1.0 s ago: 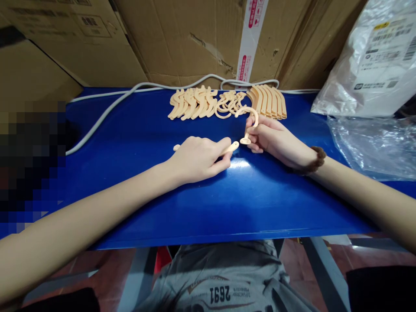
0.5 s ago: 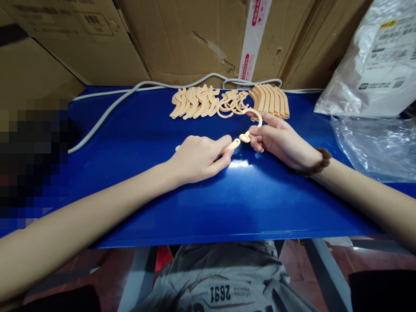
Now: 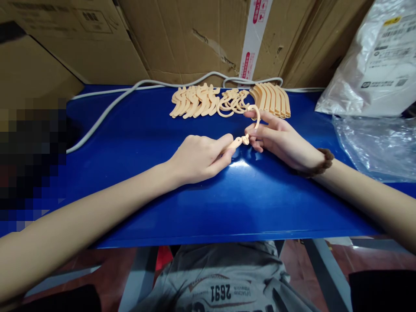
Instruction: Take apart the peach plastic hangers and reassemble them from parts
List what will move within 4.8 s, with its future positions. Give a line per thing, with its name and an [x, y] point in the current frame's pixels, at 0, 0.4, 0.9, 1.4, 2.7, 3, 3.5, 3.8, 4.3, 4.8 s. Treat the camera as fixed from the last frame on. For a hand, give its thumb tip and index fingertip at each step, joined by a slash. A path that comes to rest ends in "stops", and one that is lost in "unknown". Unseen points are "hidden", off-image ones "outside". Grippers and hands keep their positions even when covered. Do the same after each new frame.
peach plastic hanger arm: [211, 147] [213, 144] [213, 141] [215, 139] [215, 139] [213, 140] stops
left hand: [232, 150]/[222, 155] [233, 146]/[227, 151] [233, 144]/[227, 149] [234, 145]/[228, 149] [233, 144]/[229, 149] [233, 146]/[228, 147] stops
right hand: [247, 132]/[243, 114] [247, 130]/[244, 113] [248, 127]/[248, 110] [248, 132]/[248, 111] [248, 135]/[245, 108] [246, 137]/[246, 110] [243, 138]/[245, 112] [248, 133]/[251, 108] [247, 134]/[250, 108] [246, 137]/[249, 111]

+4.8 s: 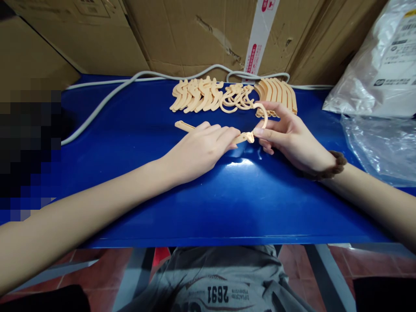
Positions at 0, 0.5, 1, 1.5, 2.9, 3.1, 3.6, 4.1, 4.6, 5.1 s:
peach plastic hanger hook: [265, 119] [270, 115] [268, 116] [267, 116] [265, 121] [267, 120] [265, 122] [265, 121] [259, 119] [243, 117]
peach plastic hanger arm: [213, 137] [212, 136] [212, 136] [214, 137] [212, 139] [212, 138] [212, 138] [210, 139] [210, 153] [209, 159]
left hand: [235, 144]/[233, 142] [235, 139]/[231, 142] [234, 139]/[230, 142] [235, 142]/[233, 146] [233, 146]/[233, 146] [232, 146]/[231, 146] [228, 146]/[233, 143] [231, 147]/[234, 144] [241, 146]/[237, 149] [235, 141]/[242, 138]
right hand: [251, 134]/[254, 106] [253, 130]/[257, 103] [253, 130]/[257, 103] [253, 130]/[255, 105] [249, 137]/[250, 107] [252, 134]/[251, 106] [254, 135]/[249, 107] [247, 135]/[247, 105] [245, 133]/[241, 99] [304, 98]/[302, 93]

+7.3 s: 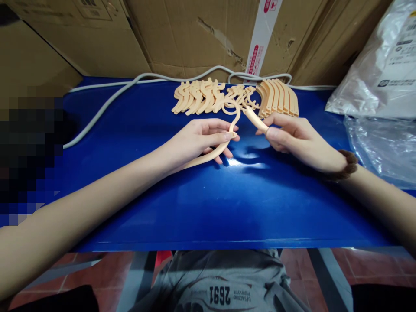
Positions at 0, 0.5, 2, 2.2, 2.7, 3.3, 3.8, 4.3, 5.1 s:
peach plastic hanger hook: [238, 113] [237, 115] [241, 119] [240, 117] [240, 118] [244, 124] [245, 127] [247, 129] [250, 130]
peach plastic hanger arm: [205, 158] [206, 157] [205, 161] [205, 161] [206, 161] [207, 162] [207, 161] [206, 158] [199, 150]
peach plastic hanger arm: [268, 130] [269, 145] [266, 153] [266, 153] [266, 155] [265, 158] [265, 158] [266, 158] [261, 140]
left hand: [235, 137]/[240, 132] [234, 132]/[242, 133] [236, 142]/[239, 140] [236, 142]/[238, 140] [238, 143]/[239, 143] [237, 144]/[243, 148] [237, 146]/[243, 150] [237, 148]/[242, 156] [234, 157]/[223, 155]
right hand: [261, 129]/[264, 140] [249, 150]/[246, 149] [245, 154]/[238, 147] [245, 154]/[237, 147] [244, 154]/[249, 160] [247, 157]/[247, 159] [246, 158]/[245, 159] [246, 158]/[245, 160] [256, 140]/[258, 139]

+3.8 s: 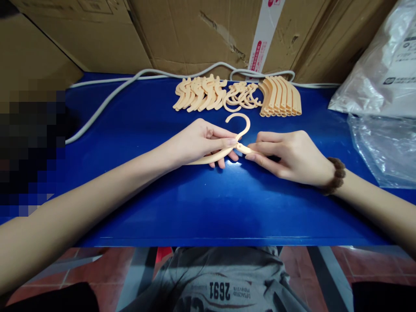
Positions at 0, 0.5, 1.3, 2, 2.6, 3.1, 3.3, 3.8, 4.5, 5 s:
peach plastic hanger hook: [248, 124] [250, 126] [253, 127] [250, 125] [242, 125] [240, 131] [244, 129] [248, 132] stops
peach plastic hanger arm: [209, 159] [208, 156] [201, 148] [202, 149] [203, 150] [242, 163] [244, 162] [251, 149] stops
peach plastic hanger arm: [268, 155] [269, 155] [263, 138] [257, 129] [251, 129] [247, 125] [248, 122] [255, 125] stops
left hand: [239, 143]/[245, 147] [239, 146]/[244, 153] [236, 155]/[225, 152] [239, 157]/[227, 154] [239, 161]/[227, 156] [245, 167]/[235, 161] [243, 166]/[237, 158] [234, 147]/[231, 143] [235, 148]/[235, 144] [195, 105]/[184, 108]
right hand: [248, 156]/[247, 157] [248, 155]/[247, 157] [259, 137]/[261, 137] [257, 141]/[245, 136] [253, 147]/[242, 140] [256, 139]/[254, 140] [259, 137]/[257, 138] [266, 132]/[264, 130] [266, 129]/[265, 129] [260, 134]/[255, 135]

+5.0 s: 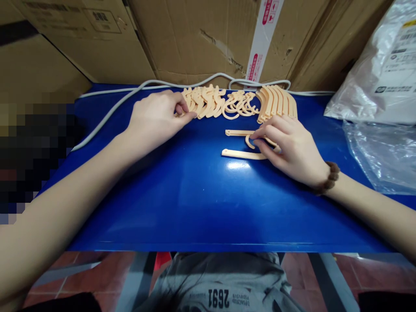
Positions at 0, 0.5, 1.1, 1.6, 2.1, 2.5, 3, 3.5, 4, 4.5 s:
peach plastic hanger hook: [248, 139] [247, 138] [246, 125] [278, 114] [256, 128] [256, 128] [254, 128] [262, 130] stops
peach plastic hanger arm: [250, 155] [251, 156] [254, 151] [265, 149] [263, 152] stops
peach plastic hanger arm: [250, 133] [251, 133] [249, 122] [288, 109] [264, 122] [264, 122] [262, 122] [270, 124] stops
peach notched hanger end piece: [181, 105] [183, 104] [195, 69] [237, 128] [225, 138] [227, 142] [228, 150] [220, 143] [213, 143] [212, 140]
left hand: [195, 113]/[184, 116] [196, 115]/[183, 120] [195, 99]/[185, 107] [215, 129]/[216, 132] [212, 133]/[213, 133] [202, 136]/[215, 135] [230, 151]/[224, 153] [213, 136]/[220, 139] [232, 147]/[201, 148] [227, 139]/[214, 150]
right hand: [256, 141]/[252, 141] [244, 162]/[239, 152] [247, 156]/[242, 153] [253, 152]/[251, 149] [251, 156]/[250, 152] [250, 156]/[248, 152] [250, 156]/[248, 154] [253, 157]/[253, 155] [250, 160]/[249, 150] [250, 159]/[242, 149]

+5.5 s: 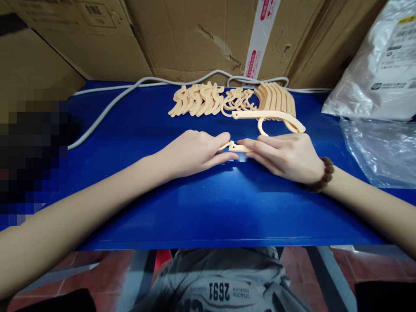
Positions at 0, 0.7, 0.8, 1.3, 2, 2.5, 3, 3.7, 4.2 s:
peach plastic hanger hook: [261, 122] [256, 127] [256, 128] [255, 128] [255, 127] [255, 125] [256, 124] [254, 126] [254, 128]
peach plastic hanger arm: [270, 114] [264, 121] [263, 122] [263, 122] [264, 119] [264, 118] [265, 117] [263, 119] [262, 122]
left hand: [235, 157]/[218, 152] [235, 154]/[213, 147] [235, 155]/[212, 148] [236, 156]/[212, 149] [226, 153]/[211, 151] [226, 154]/[209, 154] [227, 158]/[209, 159] [229, 161]/[207, 158] [230, 155]/[219, 153]

